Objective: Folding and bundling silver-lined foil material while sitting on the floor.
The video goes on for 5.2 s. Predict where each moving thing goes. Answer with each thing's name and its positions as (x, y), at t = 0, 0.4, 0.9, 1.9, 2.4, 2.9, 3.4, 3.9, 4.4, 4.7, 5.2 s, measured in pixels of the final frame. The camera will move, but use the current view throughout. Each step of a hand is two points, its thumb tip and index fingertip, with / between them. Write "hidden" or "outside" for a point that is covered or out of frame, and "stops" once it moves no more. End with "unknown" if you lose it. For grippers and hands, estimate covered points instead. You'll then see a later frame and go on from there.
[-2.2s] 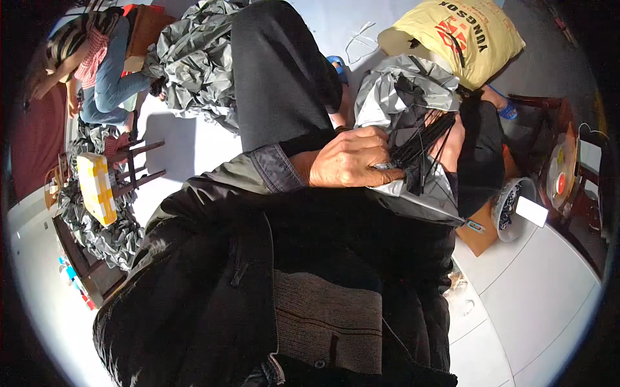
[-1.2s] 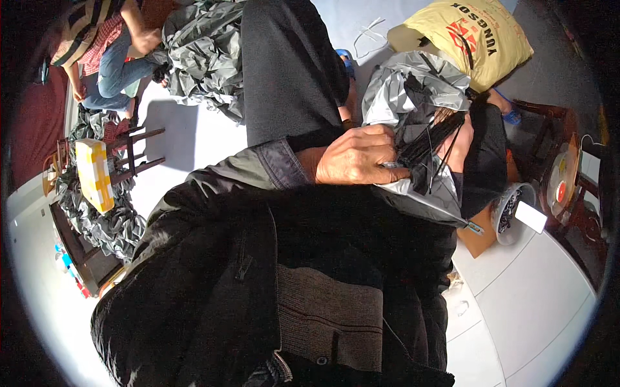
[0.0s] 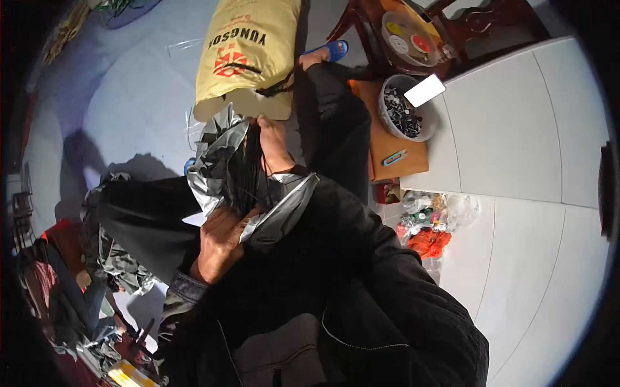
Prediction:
gray and silver folding umbrella: (240, 179) (239, 177) (238, 170) (231, 167) (231, 170) (234, 174) (215, 154) (207, 158) stops
left hand: (239, 232)/(259, 207) (236, 228)/(259, 208) (235, 221)/(254, 204) (234, 225)/(234, 205) (241, 224)/(233, 208) (253, 223)/(246, 207) (223, 169)/(220, 159) (224, 172)/(223, 169) (223, 176)/(220, 178) (222, 172)/(220, 175) (216, 169)/(219, 177)
right hand: (258, 115)/(251, 124) (260, 114)/(253, 123) (258, 110)/(254, 121) (230, 115)/(231, 116) (224, 120)/(228, 122) (229, 120)/(234, 122) (219, 181)/(211, 175) (234, 170)/(221, 161) (229, 173)/(219, 163) (230, 171)/(222, 166) (229, 166)/(224, 164)

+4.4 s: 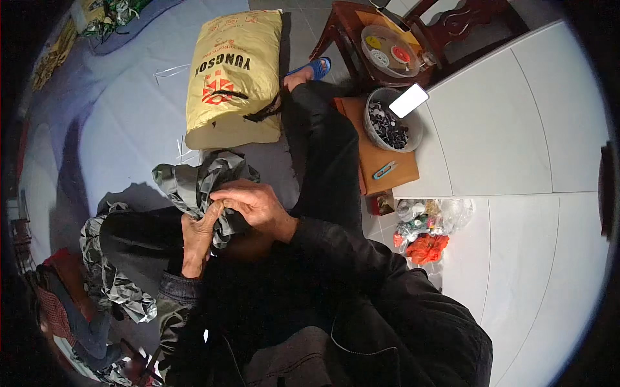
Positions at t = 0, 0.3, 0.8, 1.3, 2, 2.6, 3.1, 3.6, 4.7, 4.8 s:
left hand: (219, 205)/(216, 207) (218, 201)/(216, 204) (212, 198)/(215, 206) (212, 198)/(219, 204) (217, 200)/(217, 217) (216, 198)/(213, 223) (217, 199)/(210, 226) (219, 200)/(210, 228) (229, 210)/(218, 230) (228, 210)/(218, 230)
right hand: (225, 203)/(215, 194) (226, 201)/(217, 196) (224, 196)/(220, 194) (228, 201)/(224, 194) (231, 229)/(230, 200) (231, 230)/(231, 200) (235, 212)/(237, 201) (234, 208)/(240, 203) (243, 216)/(246, 211) (244, 218)/(246, 211)

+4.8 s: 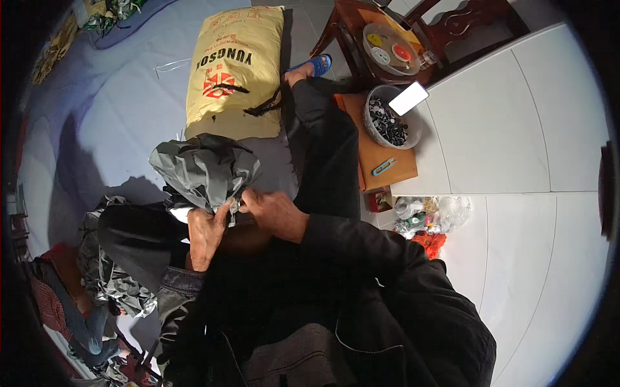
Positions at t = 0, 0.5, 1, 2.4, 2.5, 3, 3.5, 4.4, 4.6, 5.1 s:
right hand: (244, 211)/(246, 204) (243, 215)/(246, 217) (249, 216)/(248, 210) (245, 216)/(243, 206) (246, 218)/(244, 216) (244, 211)/(243, 205) (239, 211)/(240, 203) (242, 206)/(242, 213) (243, 206)/(239, 214) (241, 203)/(245, 213)

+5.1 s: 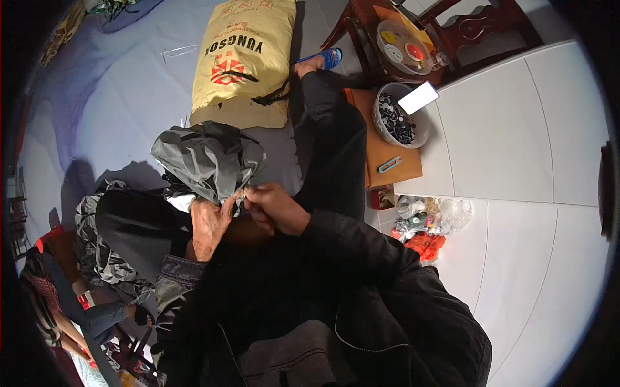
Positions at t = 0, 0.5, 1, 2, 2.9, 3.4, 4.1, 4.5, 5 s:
gray and silver folding umbrella: (209, 163) (211, 165) (213, 164) (208, 164) (228, 172) (233, 171) (234, 161) (234, 158) (76, 117)
left hand: (231, 194)/(224, 204) (232, 194)/(224, 204) (239, 195)/(221, 214) (236, 196)/(222, 208) (221, 182)/(223, 180) (160, 175)/(162, 178) (159, 176)/(148, 166) (237, 194)/(219, 160) (79, 154)/(67, 148)
right hand: (245, 193)/(248, 203) (251, 201)/(247, 195) (249, 193)/(252, 204) (248, 193)/(250, 205) (261, 175)/(262, 158) (295, 154)/(296, 145) (299, 146)/(302, 138) (276, 156)/(275, 135) (277, 153)/(278, 140)

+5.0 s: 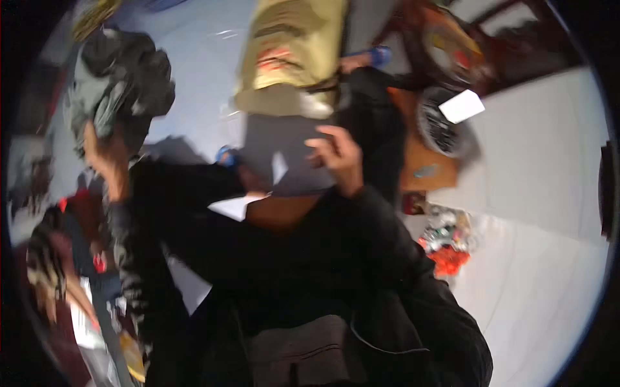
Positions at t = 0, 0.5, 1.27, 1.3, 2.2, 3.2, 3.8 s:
gray and silver folding umbrella: (118, 87) (134, 204) (116, 174) (116, 174) hidden hidden hidden
yellow YUNGSOX sack: (291, 53) (291, 53) (287, 44) (284, 45) (306, 80) (305, 112) (300, 106)
left hand: (118, 121)/(106, 114) (144, 217)/(130, 209) (127, 215)/(124, 207) (129, 209)/(125, 201) (227, 169)/(227, 158) (253, 59)/(253, 65) (243, 71)/(245, 71)
right hand: (318, 144)/(321, 131) (312, 157)/(309, 156) (290, 62)/(287, 60) (297, 48)/(292, 47) (316, 150)/(307, 144) (354, 43)/(360, 51) (353, 49)/(353, 56)

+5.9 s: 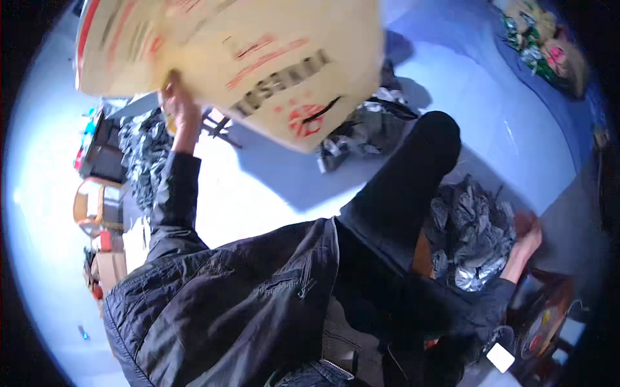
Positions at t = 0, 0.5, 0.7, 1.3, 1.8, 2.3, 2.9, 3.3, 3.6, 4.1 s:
yellow YUNGSOX sack: (252, 58) (175, 181) (146, 200) hidden hidden hidden hidden hidden hidden hidden
heap of gray and silver umbrellas: (472, 232) (487, 195) (470, 194) (469, 187) (474, 192) stops
gray and silver folding umbrella: hidden hidden hidden (434, 224) (427, 227) (417, 222) (447, 189) (465, 174) (449, 182) (451, 176)
left hand: (173, 74)/(175, 73) (153, 249)/(148, 240) (152, 257)/(142, 261) (337, 89)/(339, 87) (439, 148)/(440, 151) (442, 161)/(444, 166) (444, 188)/(438, 198) (454, 148)/(457, 161) (457, 166)/(458, 172) (456, 173)/(461, 171)
right hand: (539, 217)/(534, 210) (508, 210)/(501, 211) (489, 211)/(484, 213) (473, 212)/(471, 212) (444, 210)/(446, 210) (428, 225)/(427, 220) (456, 186)/(463, 179) (452, 175)/(471, 166) (421, 177)/(446, 166) (461, 194)/(469, 188)

